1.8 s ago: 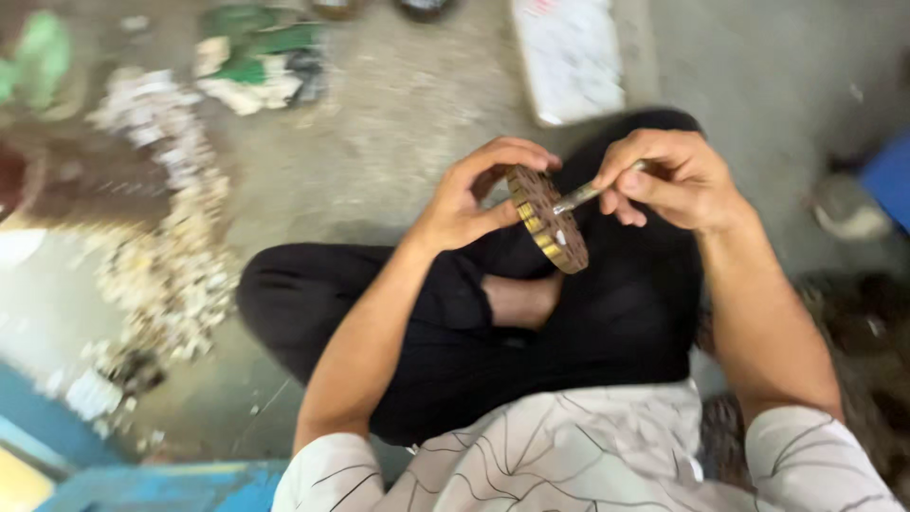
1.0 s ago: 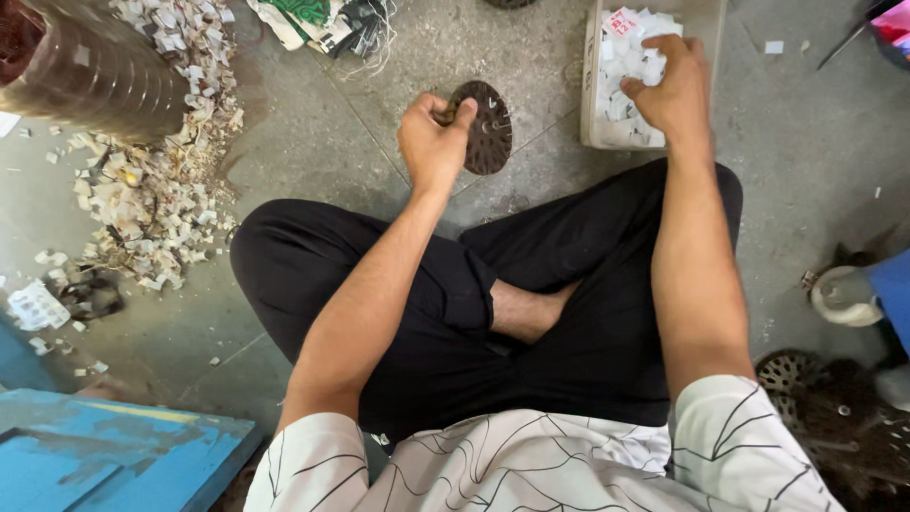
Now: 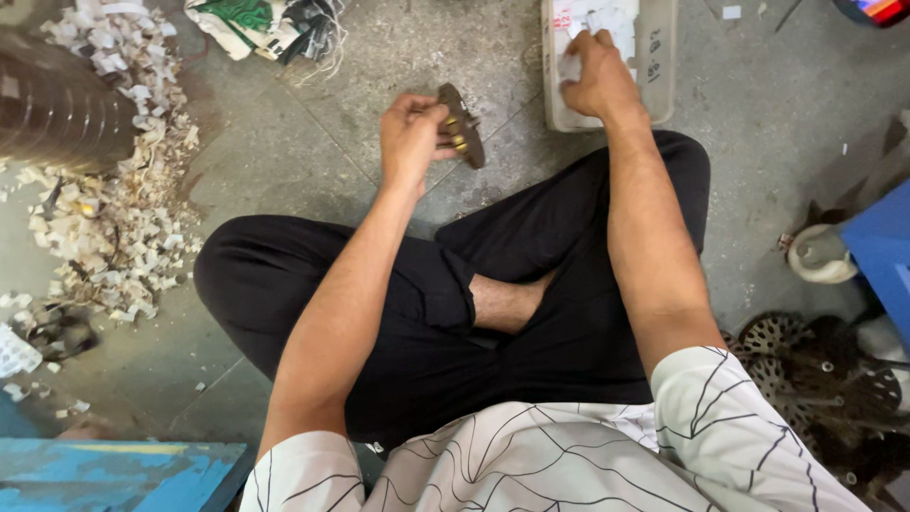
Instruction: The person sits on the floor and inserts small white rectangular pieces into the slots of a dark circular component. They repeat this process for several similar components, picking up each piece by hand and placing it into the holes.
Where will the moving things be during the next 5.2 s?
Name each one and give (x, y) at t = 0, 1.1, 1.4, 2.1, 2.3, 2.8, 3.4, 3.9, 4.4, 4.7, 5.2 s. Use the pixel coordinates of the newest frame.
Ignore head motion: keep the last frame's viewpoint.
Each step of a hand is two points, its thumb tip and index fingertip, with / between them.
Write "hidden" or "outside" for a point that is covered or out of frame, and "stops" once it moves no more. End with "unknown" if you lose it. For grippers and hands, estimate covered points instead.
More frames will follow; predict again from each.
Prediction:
dark round slotted stator with shaft: (462, 125) (504, 116) (508, 116) (504, 115) (523, 101) stops
handful of small white pieces: hidden hidden (586, 51) (617, 34) (622, 34) (532, 113) (538, 112) (515, 116) (507, 113) (511, 114) hidden
left hand: (439, 108)/(439, 104) (445, 99)/(425, 99) (448, 98)/(427, 99) (446, 97)/(416, 83) (460, 93)/(436, 73) (512, 106)/(509, 95) (521, 114)/(513, 111) (503, 111)/(515, 84) (487, 90)/(477, 92) (494, 94)/(478, 94) (466, 85)/(468, 75)
right hand: (572, 88)/(575, 55) (574, 98)/(563, 40) (570, 89)/(563, 61) (624, 24)/(622, 11) (626, 24)/(623, 18) (528, 98)/(520, 97) (542, 87)/(532, 104) (515, 68)/(498, 94) (501, 78)/(494, 90) (511, 62)/(503, 95) (501, 79)/(499, 79)

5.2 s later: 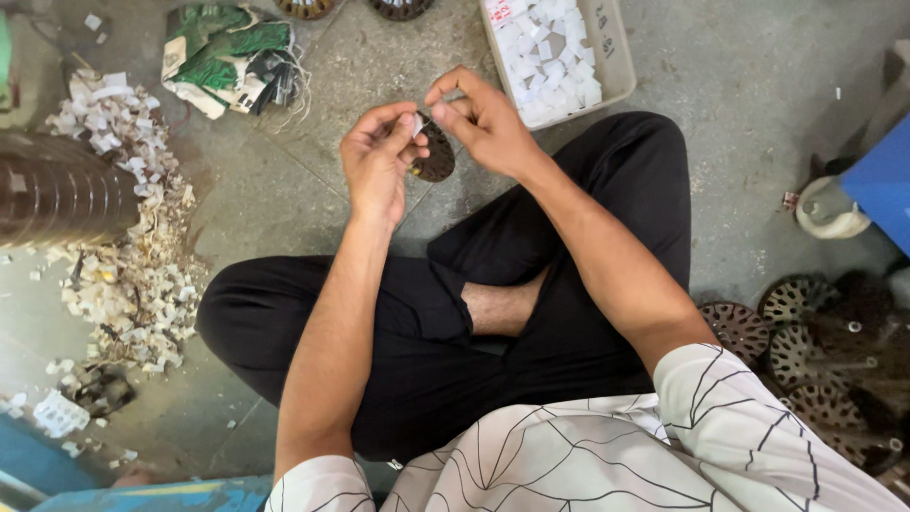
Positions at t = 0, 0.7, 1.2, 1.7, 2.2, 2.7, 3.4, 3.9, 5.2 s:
dark round slotted stator with shaft: (431, 151) (431, 151) (431, 151) (431, 151) (408, 146) (405, 150) (427, 168) (415, 128) (440, 135)
small white insulation piece: (417, 125) (427, 118) (435, 127) (428, 132) (418, 135) (415, 147) (444, 123) (428, 131) (438, 138)
left hand: (408, 117)/(410, 106) (424, 124)/(418, 114) (429, 128)/(427, 122) (424, 134)/(420, 131) (388, 122)/(389, 124) (402, 126)/(403, 122) (425, 134)/(419, 132) (424, 144)/(410, 135) (422, 142)/(415, 127)
right hand: (438, 107)/(436, 107) (435, 122)/(437, 116) (440, 122)/(443, 119) (434, 131)/(431, 117) (428, 142)/(422, 124) (425, 147)/(417, 135) (456, 122)/(450, 114) (437, 127)/(431, 117) (443, 139)/(441, 128)

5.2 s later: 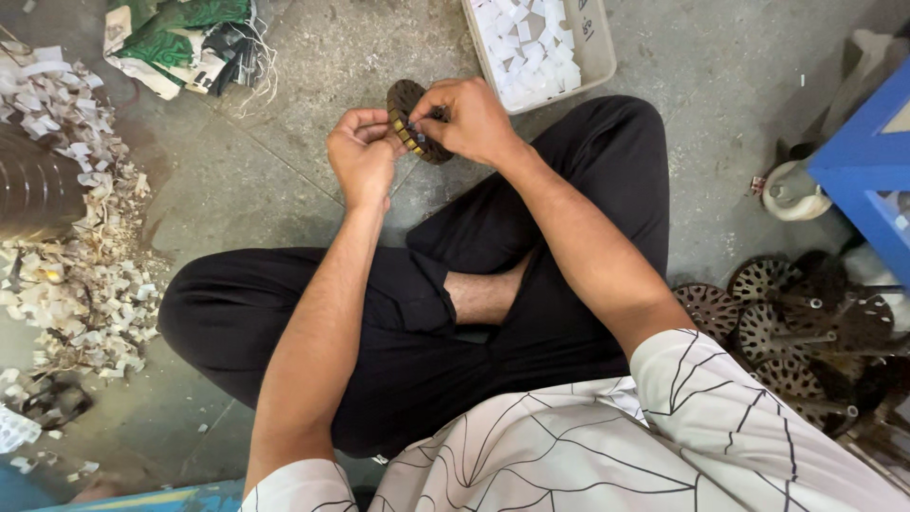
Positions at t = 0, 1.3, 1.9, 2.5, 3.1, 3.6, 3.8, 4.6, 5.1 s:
dark round slotted stator with shaft: (417, 122) (405, 129) (407, 134) (401, 135) (385, 133) (399, 147) stops
small white insulation piece: (412, 127) (410, 131) (418, 134) (418, 133) (404, 130) (399, 150) stops
left hand: (395, 131)/(387, 115) (418, 133)/(417, 100) (411, 127)/(414, 112) (413, 127)/(417, 111) (404, 127)/(405, 105) (373, 124)/(376, 99) (429, 131)/(426, 114) (408, 105)/(405, 98) (396, 102)/(396, 100)
right hand: (417, 127)/(415, 116) (442, 117)/(440, 108) (443, 128)/(438, 119) (445, 126)/(439, 117) (432, 119)/(428, 110) (445, 57)/(409, 92) (441, 60)/(397, 98) (417, 102)/(419, 95) (416, 118)/(418, 103)

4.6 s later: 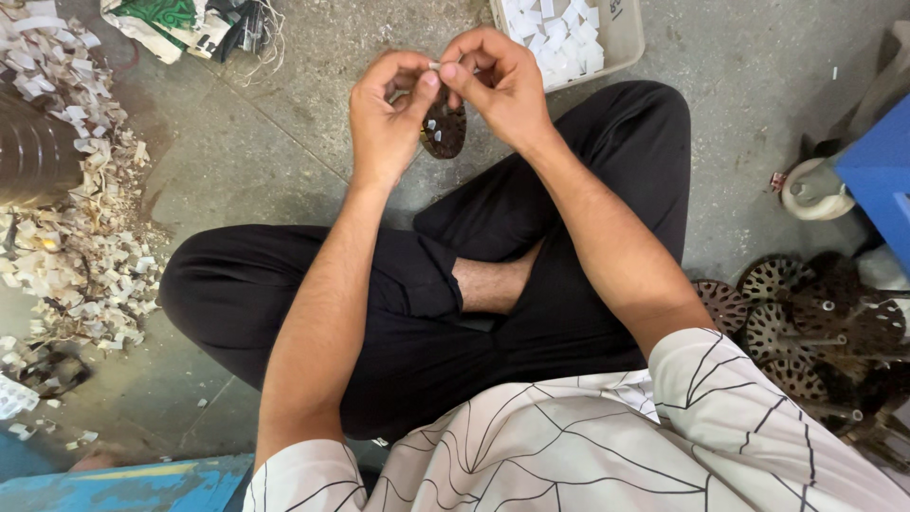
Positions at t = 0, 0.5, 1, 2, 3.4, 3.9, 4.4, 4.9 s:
dark round slotted stator with shaft: (442, 122) (442, 122) (442, 122) (442, 122) (425, 106) (429, 108) (436, 126) (436, 126)
small white insulation piece: (435, 65) (434, 74) (447, 69) (440, 76) (421, 106) (425, 111) (427, 129) (427, 129)
left hand: (434, 74)/(432, 66) (421, 70)/(422, 68) (439, 75)/(436, 67) (433, 85)/(429, 75) (406, 109)/(412, 83) (408, 111)/(413, 87) (401, 108)/(413, 69) (472, 112)/(468, 95)
right hand: (444, 71)/(447, 64) (441, 89)/(445, 72) (457, 64)/(462, 63) (448, 81)/(447, 67) (434, 106)/(434, 96) (436, 108)/(434, 98) (448, 62)/(435, 82) (487, 26)/(431, 64)

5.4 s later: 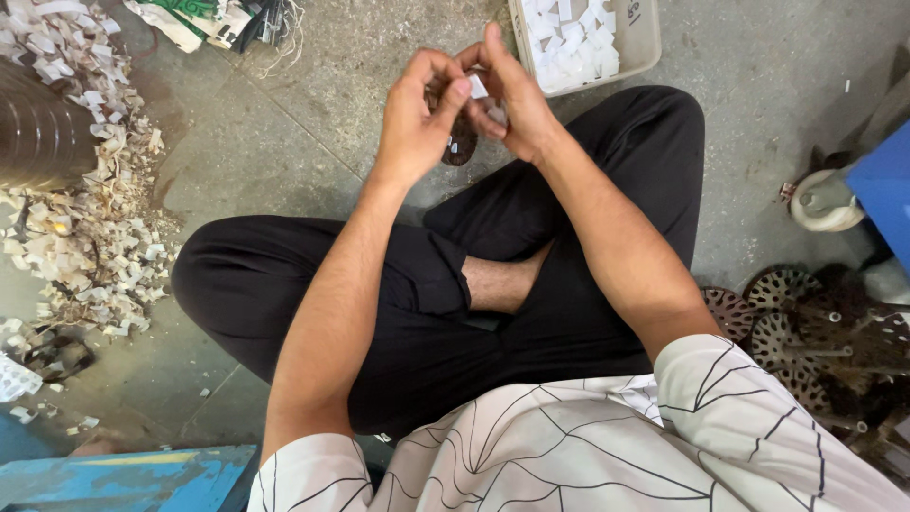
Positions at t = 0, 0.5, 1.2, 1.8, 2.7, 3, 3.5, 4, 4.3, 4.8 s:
dark round slotted stator with shaft: (459, 134) (459, 134) (459, 134) (459, 134) (460, 115) (446, 96) (437, 98) (434, 98) (436, 99) (442, 98)
small white insulation piece: (448, 124) (448, 124) (448, 124) (448, 124) (448, 126) (448, 113) (441, 113) (433, 112) (434, 114) (442, 115)
small white insulation piece: (476, 87) (468, 76) (465, 69) (474, 69) (475, 66) (444, 87) (431, 105) (422, 98) (424, 101) (435, 102)
left hand: (470, 84)/(461, 81) (453, 72)/(453, 65) (455, 71)/(453, 60) (457, 74)/(454, 74) (443, 83)/(434, 75) (427, 76)/(426, 73) (417, 82)/(423, 69) (415, 76)/(419, 66) (423, 105)/(420, 67) (417, 104)/(420, 68)
right hand: (493, 36)/(456, 74) (483, 62)/(481, 63) (469, 76)/(472, 68) (469, 74)/(475, 69) (478, 78)/(477, 61) (456, 93)/(454, 78) (452, 103)/(446, 89) (453, 92)/(453, 83) (451, 94)/(450, 82) (451, 95)/(446, 84)

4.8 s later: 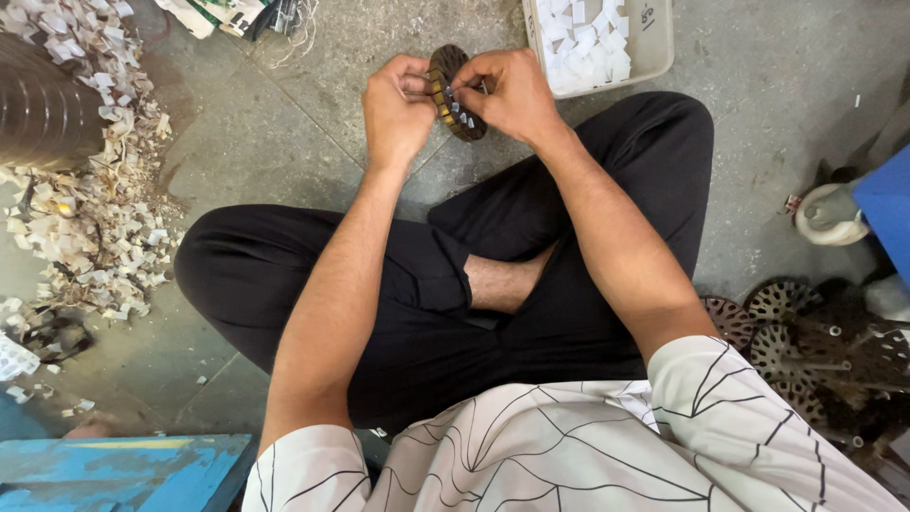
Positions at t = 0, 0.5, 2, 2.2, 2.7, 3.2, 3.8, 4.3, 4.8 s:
small white insulation piece: (464, 117) (474, 126) (474, 126) (474, 126) (474, 126) (474, 126) (468, 129) (463, 131) (470, 135)
small white insulation piece: (456, 108) (470, 116) (470, 116) (470, 116) (470, 116) (470, 116) (463, 121) (457, 125) (465, 126)
small white insulation piece: (451, 94) (464, 104) (464, 104) (464, 104) (464, 104) (464, 104) (457, 108) (451, 110) (461, 114)
small white insulation piece: hidden hidden (468, 64) (468, 61) (470, 84) (475, 66) (454, 100) (455, 96) (454, 104)
left hand: (427, 101)/(432, 66) (427, 90)/(422, 54) (461, 68)/(460, 59) (462, 64)/(459, 57) (463, 85)/(460, 81) (451, 85)/(447, 59) (444, 78)/(438, 83) (442, 77)/(437, 83) (433, 109)/(437, 84)
right hand: (461, 94)/(457, 83) (465, 68)/(456, 68) (478, 67)/(480, 61) (477, 67)/(478, 59) (475, 83)/(481, 82) (482, 75)/(480, 56) (464, 101)/(459, 91) (466, 102)/(469, 87) (462, 105)/(462, 95)

